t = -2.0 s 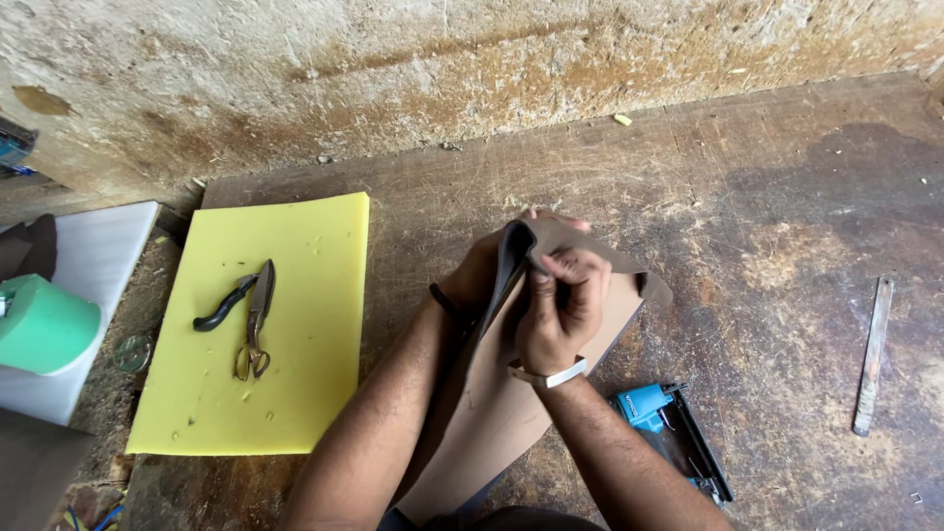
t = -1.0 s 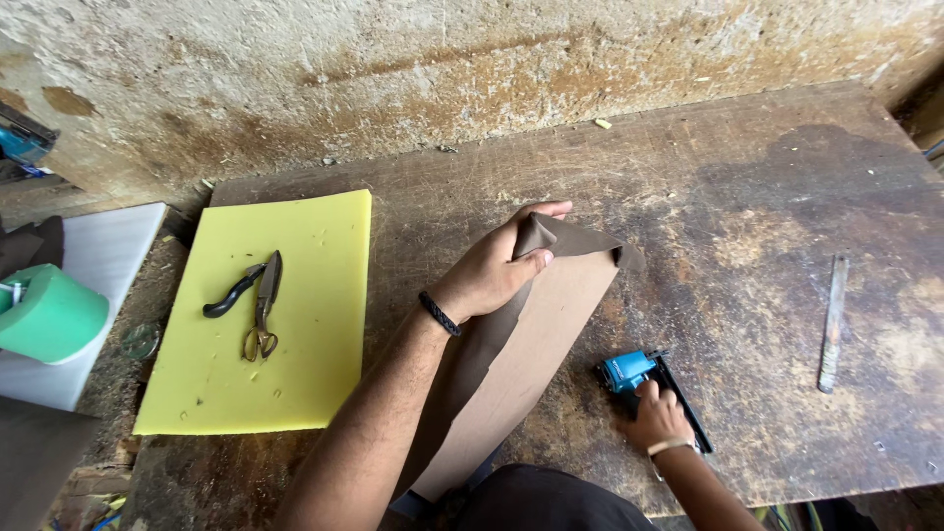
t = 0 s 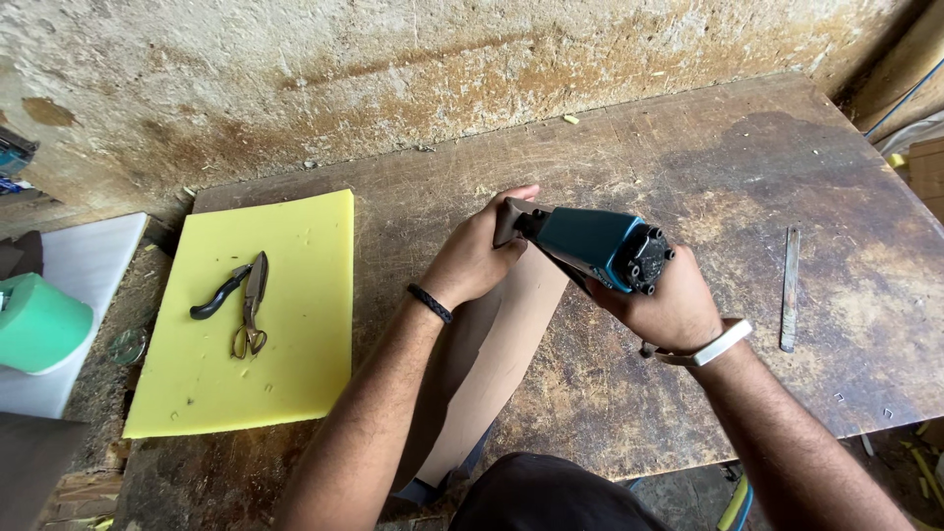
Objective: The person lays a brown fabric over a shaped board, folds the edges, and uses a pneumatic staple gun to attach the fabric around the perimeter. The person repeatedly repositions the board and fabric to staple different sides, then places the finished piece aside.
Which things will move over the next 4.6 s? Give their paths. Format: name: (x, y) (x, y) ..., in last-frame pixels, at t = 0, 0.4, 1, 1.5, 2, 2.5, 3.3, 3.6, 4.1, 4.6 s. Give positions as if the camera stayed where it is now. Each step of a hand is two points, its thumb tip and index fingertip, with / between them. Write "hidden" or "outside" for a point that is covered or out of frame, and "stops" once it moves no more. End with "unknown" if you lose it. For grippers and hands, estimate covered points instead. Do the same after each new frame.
board covered in brown fabric: (484, 347) (490, 342) (433, 306) (482, 313) (473, 280) (469, 275) (492, 274) (485, 279) stops
blue pneumatic staple gun: (597, 254) (638, 321) (609, 405) (609, 405) (609, 405) (609, 405) (609, 405) (632, 362) (535, 367) (430, 388)
left hand: (525, 244)/(536, 188) (469, 260)/(463, 210) (280, 361)/(256, 325) (421, 350)/(414, 310) (410, 347)/(403, 317) (382, 327)/(385, 304) (411, 338)/(391, 293) (413, 349)/(387, 297) (418, 353)/(391, 298) (416, 356)/(396, 298)
right hand: (590, 288)/(599, 261) (638, 352)/(646, 328) (507, 246)/(508, 220) (465, 285)/(438, 268) (398, 344)/(379, 338) (409, 337)/(409, 351) (473, 338)/(470, 330) (609, 376)/(641, 340) (544, 379)/(550, 372) (459, 413)/(466, 396)

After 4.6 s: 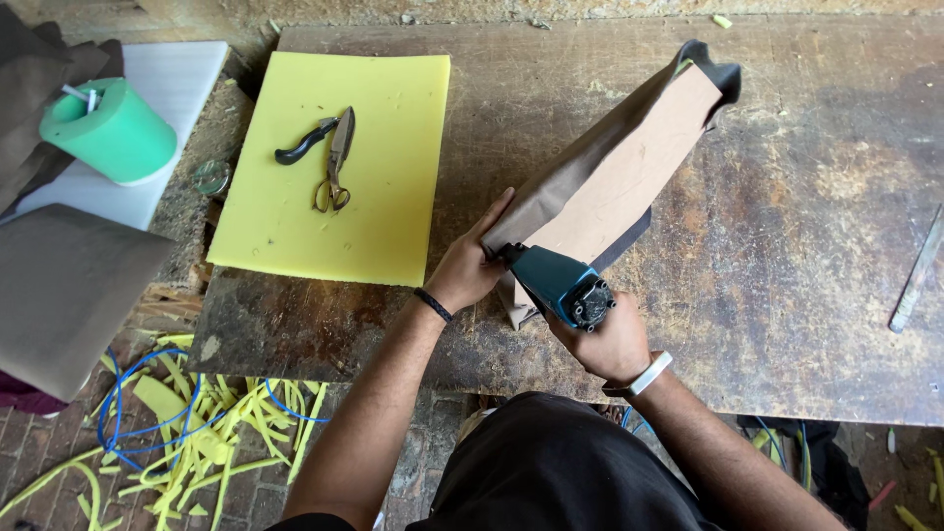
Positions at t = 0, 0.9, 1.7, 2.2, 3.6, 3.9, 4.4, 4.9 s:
board covered in brown fabric: (608, 184) (607, 214) (668, 172) (637, 164) (627, 210) (650, 183) (631, 198) (651, 186)
blue pneumatic staple gun: (561, 288) (769, 207) (792, 216) (792, 216) (796, 145) (751, 163) (773, 143) (735, 176)
left hand: (513, 258)/(508, 192) (694, 147)/(669, 97) (710, 83)/(695, 99) (686, 71)/(691, 67) (672, 145)/(666, 102) (715, 86)/(713, 77) (683, 117)/(678, 92) (671, 95)/(679, 89)
right hand: (556, 322)/(562, 308) (735, 238)/(738, 239) (713, 81)/(700, 101) (681, 114)/(667, 129) (756, 181)/(747, 167) (725, 202)/(723, 174) (742, 179)/(741, 160) (710, 212)/(710, 188)

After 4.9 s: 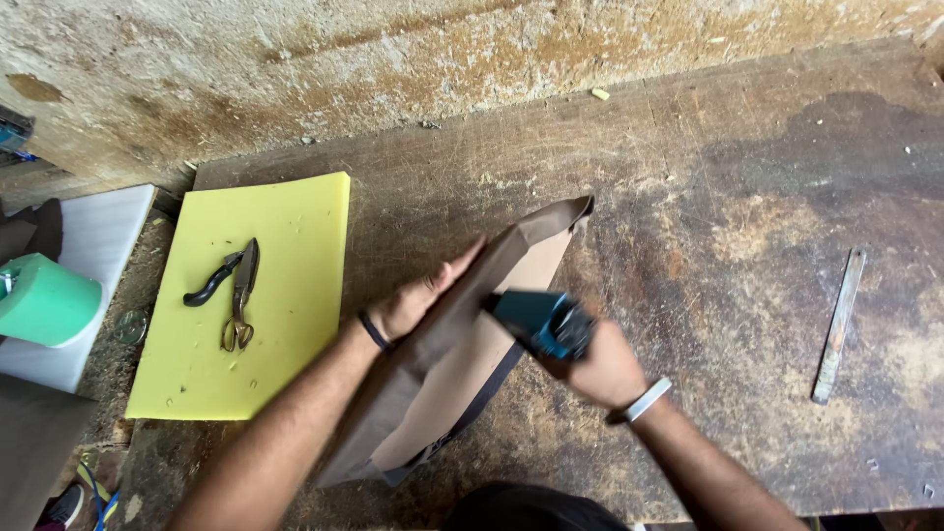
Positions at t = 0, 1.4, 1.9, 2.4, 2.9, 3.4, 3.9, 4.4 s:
board covered in brown fabric: (457, 347) (426, 344) (421, 342) (418, 347) (410, 347) (421, 348) (406, 350) (402, 346)
blue pneumatic staple gun: (543, 324) (435, 416) (457, 381) (431, 382) (389, 478) (396, 438) (375, 462) (421, 444)
left hand: (446, 262)/(487, 230) (357, 339)/(400, 295) (398, 363)/(403, 292) (385, 381)/(401, 291) (348, 401)/(362, 340) (355, 417)/(364, 335) (334, 391)/(365, 337) (333, 389)/(361, 332)
right hand: (541, 354)/(544, 322) (458, 440)/(474, 438) (480, 407)/(499, 392) (461, 412)/(479, 400) (427, 506)/(429, 459) (427, 463)/(448, 452) (408, 486)/(425, 471) (450, 471)/(469, 468)

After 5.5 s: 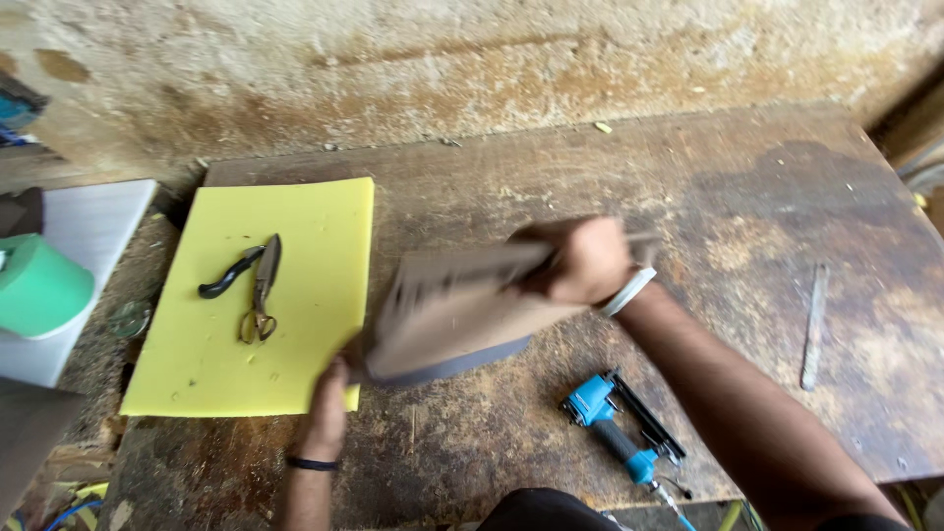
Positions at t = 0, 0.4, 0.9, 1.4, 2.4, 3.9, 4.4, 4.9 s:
board covered in brown fabric: (479, 307) (507, 268) (497, 289) (513, 257) (515, 284) (523, 299) (536, 272) (520, 285)
blue pneumatic staple gun: (619, 423) (619, 423) (619, 423) (619, 423) (623, 382) (619, 337) (605, 309) (605, 309)
left hand: (329, 356)/(363, 325) (398, 362)/(401, 283) (452, 335)/(444, 278) (447, 252)/(479, 268) (487, 338)/(471, 277) (513, 324)/(493, 261) (551, 181)/(558, 168) (562, 206)/(553, 160)
right hand: (509, 276)/(511, 238) (591, 232)/(591, 240) (503, 294)/(498, 305) (457, 295)/(464, 329) (606, 411)/(643, 367) (606, 366)/(626, 339) (600, 179)/(577, 188) (574, 200)/(557, 205)

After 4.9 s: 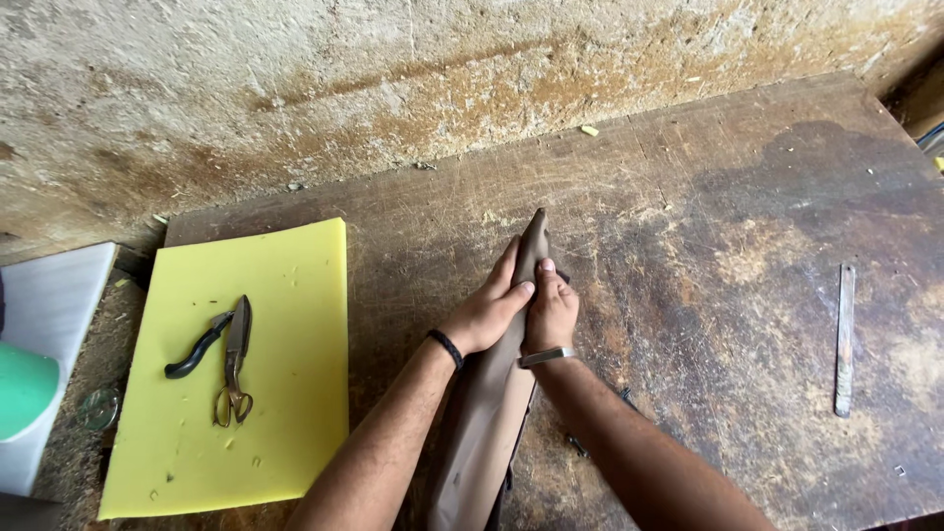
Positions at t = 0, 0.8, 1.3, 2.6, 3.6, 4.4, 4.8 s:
board covered in brown fabric: (494, 376) (506, 395) (512, 389) (502, 407) (502, 422) (479, 415) (496, 438)
blue pneumatic staple gun: (597, 423) (651, 330) (649, 261) (615, 355) (548, 450) (616, 421) (741, 441)
left hand: (532, 286)/(517, 229) (537, 300)/(536, 222) (535, 304)/(540, 224) (510, 364)/(499, 292) (473, 459)/(460, 350) (403, 462)/(410, 390) (398, 432)/(437, 376)
right hand: (548, 264)/(530, 271) (633, 346)/(633, 328) (624, 286)/(619, 267) (599, 367)/(601, 340) (550, 466)/(572, 452) (615, 457)/(629, 445) (722, 461)/(751, 415)

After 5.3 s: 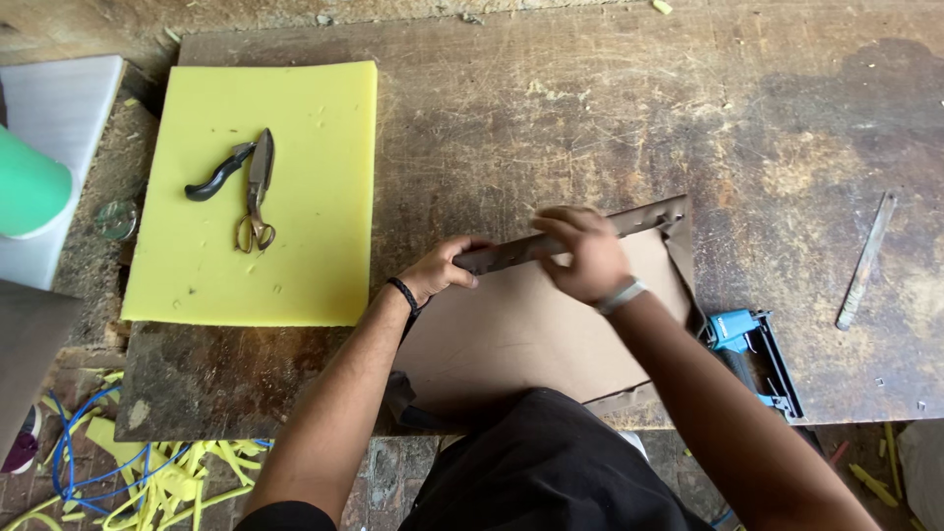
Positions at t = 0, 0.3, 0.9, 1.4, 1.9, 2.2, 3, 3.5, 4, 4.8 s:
board covered in brown fabric: (538, 324) (541, 320) (538, 324) (542, 315) (554, 323) (559, 320) (552, 299) (535, 310) (534, 312) (497, 285)
blue pneumatic staple gun: (749, 354) (749, 354) (749, 354) (749, 354) (749, 354) (749, 354) (744, 320) (560, 291) (460, 284) (647, 324)
left hand: (470, 285)/(486, 249) (429, 267)/(438, 265) (441, 266)/(439, 264) (443, 271)/(442, 271) (491, 259)/(505, 296) (471, 263)/(512, 264) (480, 265)/(481, 250) (483, 271)/(488, 238) (476, 277)/(485, 245) (399, 257)/(407, 219)
right hand: (540, 249)/(538, 224) (470, 264)/(502, 246) (469, 273)/(509, 240) (442, 256)/(472, 287) (463, 275)/(468, 301) (475, 286)/(477, 307) (720, 352)/(787, 327) (553, 322)/(576, 325) (462, 305)/(479, 317) (628, 328)/(640, 332)

